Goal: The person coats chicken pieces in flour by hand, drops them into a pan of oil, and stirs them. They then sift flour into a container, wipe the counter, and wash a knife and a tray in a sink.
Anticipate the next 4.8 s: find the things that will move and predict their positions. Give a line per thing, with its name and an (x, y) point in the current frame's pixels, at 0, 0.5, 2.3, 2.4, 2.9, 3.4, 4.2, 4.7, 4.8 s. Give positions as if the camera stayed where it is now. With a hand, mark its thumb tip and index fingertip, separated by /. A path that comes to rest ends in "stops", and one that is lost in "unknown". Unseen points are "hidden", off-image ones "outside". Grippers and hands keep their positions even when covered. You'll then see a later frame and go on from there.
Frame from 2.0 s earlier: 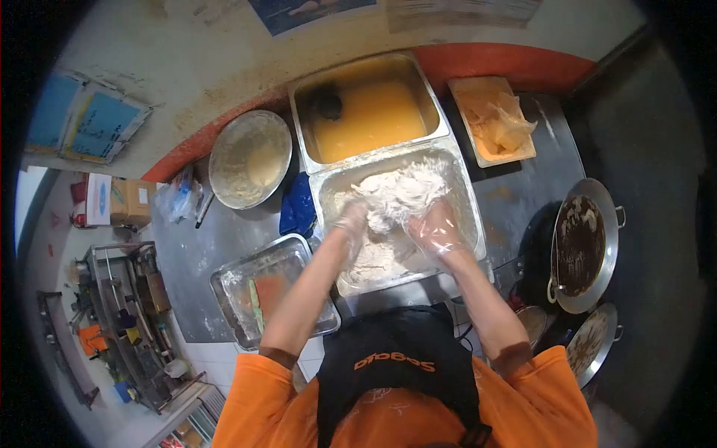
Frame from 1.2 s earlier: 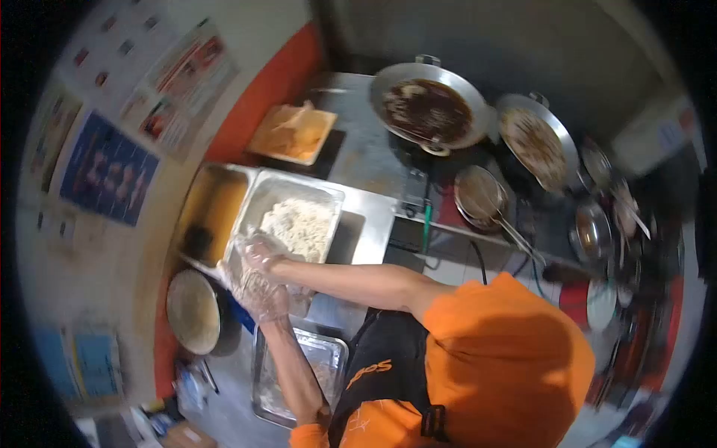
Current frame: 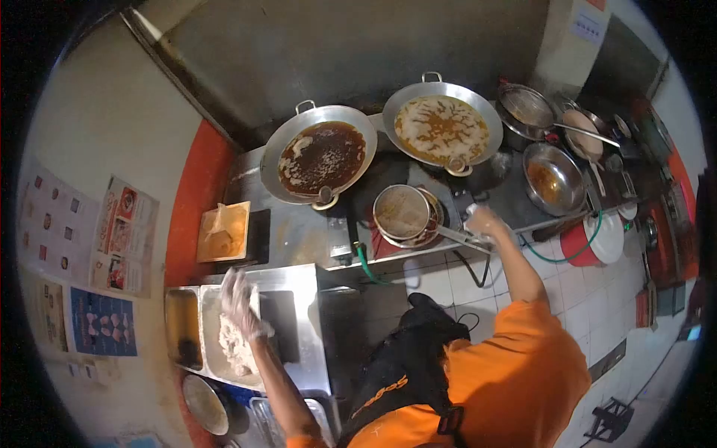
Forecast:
long-handled mesh strainer: (402, 212) (404, 209) (428, 127) (423, 127) (416, 132) (414, 121) (428, 119) (411, 148) (412, 164)
left hand: (243, 283)/(238, 273) (329, 186)/(321, 188) (236, 347)/(225, 346) (234, 347)/(224, 345) (242, 345)/(232, 346) (244, 347)/(235, 349) (233, 344)/(232, 349) (238, 345)/(230, 350) (239, 346)/(234, 354)
right hand: (468, 225)/(472, 221) (461, 253)/(459, 257) (476, 152)/(477, 155) (477, 146)/(477, 151) (482, 148)/(480, 147) (478, 144)/(477, 147) (486, 149)/(484, 152) (498, 183)/(493, 183) (494, 200)/(493, 199)

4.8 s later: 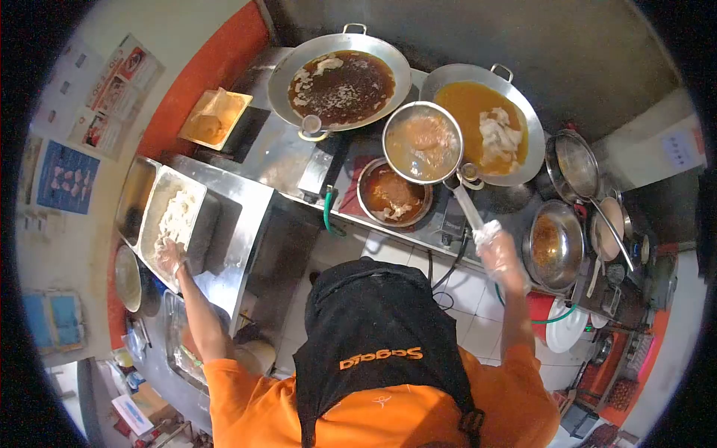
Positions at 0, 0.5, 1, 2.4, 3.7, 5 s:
long-handled mesh strainer: (423, 143) (410, 166) (409, 188) (498, 124) (495, 96) (453, 107)
right hand: (481, 238)/(481, 236) (473, 252)/(474, 257) (473, 260)/(467, 271) (520, 183)/(521, 184) (528, 176)/(525, 169) (499, 171)/(501, 164)

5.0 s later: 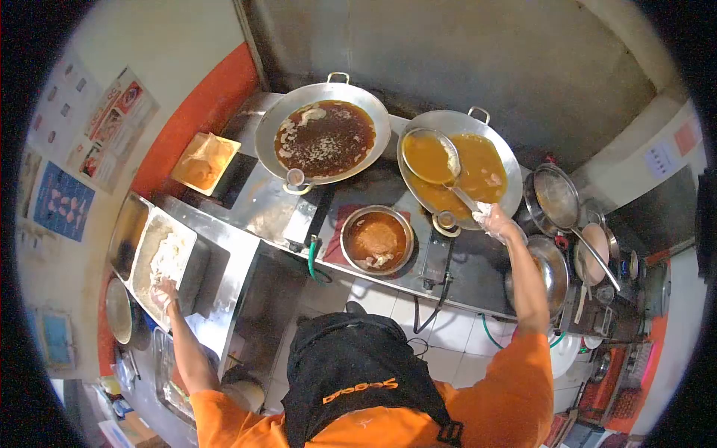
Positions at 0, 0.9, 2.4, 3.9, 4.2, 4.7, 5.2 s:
long-handled mesh strainer: (430, 156) (424, 159) (370, 237) stops
left hand: (166, 279)/(161, 277) (149, 280)/(140, 277) (153, 350)/(142, 343) (152, 306)/(149, 295) (152, 307)/(147, 295) (144, 283)/(146, 283) (158, 268)/(172, 284)
right hand: (474, 217)/(477, 209) (483, 225)/(484, 214) (426, 294)/(427, 292) (421, 283)/(423, 286) (419, 284)/(419, 288) (179, 239)/(190, 228) (178, 265)/(184, 260)

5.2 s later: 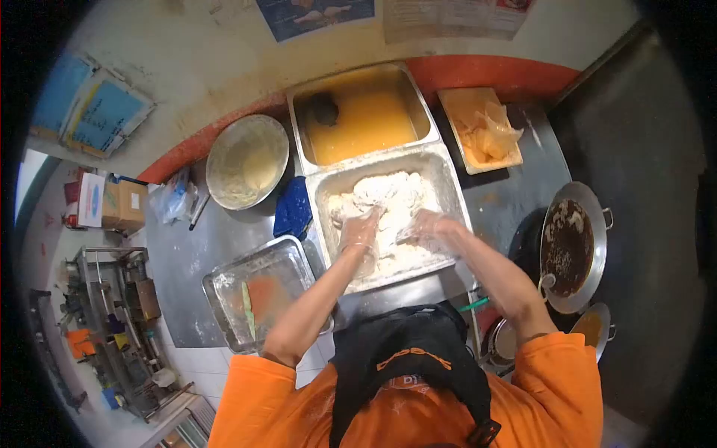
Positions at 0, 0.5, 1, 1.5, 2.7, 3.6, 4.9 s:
left hand: (378, 206)/(365, 224) (359, 209)/(345, 224) (382, 180)/(370, 196) (349, 246)/(357, 250) (371, 220)/(387, 223) (356, 202)/(359, 209) (339, 229)/(334, 202)
right hand: (409, 234)/(414, 230) (406, 221)/(417, 216) (394, 181)/(404, 189) (394, 196)/(411, 192) (400, 225)/(418, 209) (405, 232)/(414, 217) (413, 198)/(418, 194)

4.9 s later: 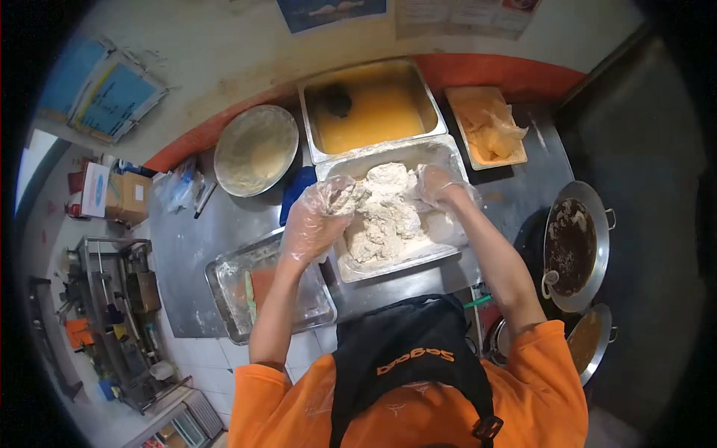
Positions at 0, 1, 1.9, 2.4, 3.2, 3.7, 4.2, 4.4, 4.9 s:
flour-coated chicken piece: (343, 197) (490, 202) (591, 360) hidden hidden hidden hidden hidden hidden
flour-coated chicken piece: (420, 186) (567, 250) (581, 375) hidden hidden hidden hidden hidden hidden
flour-coated chicken piece: hidden hidden hidden hidden (363, 208) (343, 210) (351, 202) (426, 220) (600, 347)
flour-coated chicken piece: (387, 178) (387, 178) (387, 178) (387, 178) (387, 178) (388, 175) (410, 177) (477, 195) (597, 358)
left hand: (349, 212)/(344, 184) (489, 219)/(506, 193) (587, 366)/(592, 360) (601, 363)/(610, 354) (364, 222)/(368, 209) (338, 220)/(340, 198) (350, 217)/(352, 199) (427, 230)/(435, 210) (599, 349)/(607, 339)
right hand: (420, 189)/(425, 185) (574, 255)/(577, 237) (583, 377)/(580, 378) (597, 400)/(603, 394) (420, 217)/(426, 206) (400, 186)/(402, 172) (425, 157)/(415, 163) (484, 210)/(490, 214) (593, 362)/(595, 357)

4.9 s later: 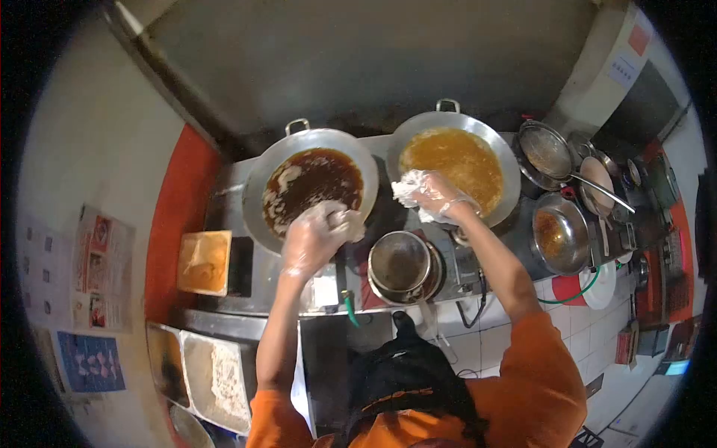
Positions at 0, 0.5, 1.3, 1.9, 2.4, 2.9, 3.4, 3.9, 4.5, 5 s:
flour-coated chicken piece: (346, 224) (434, 179) hidden hidden hidden hidden hidden hidden hidden hidden
flour-coated chicken piece: (409, 188) (463, 187) hidden hidden hidden hidden hidden hidden hidden hidden
flour-coated chicken piece: hidden hidden (224, 382) (219, 402) (207, 404) (193, 332) (419, 170) hidden hidden hidden
flour-coated chicken piece: hidden hidden (220, 370) (217, 372) (199, 355) (333, 206) (466, 151) hidden hidden hidden
left hand: (348, 227)/(337, 210) (439, 183)/(437, 182) (225, 383)/(222, 379) (210, 397)/(211, 395) (200, 399)/(194, 390) (193, 335)/(185, 330) (423, 168)/(415, 159) (404, 183)/(398, 166) (228, 401)/(224, 395) (221, 400)/(222, 398)
right hand: (413, 194)/(410, 187) (469, 167)/(467, 160) (228, 373)/(225, 366) (216, 371)/(216, 366) (207, 361)/(212, 354) (339, 213)/(336, 201) (469, 153)/(470, 149) (442, 112)/(441, 99) (228, 387)/(226, 383) (233, 385)/(228, 373)

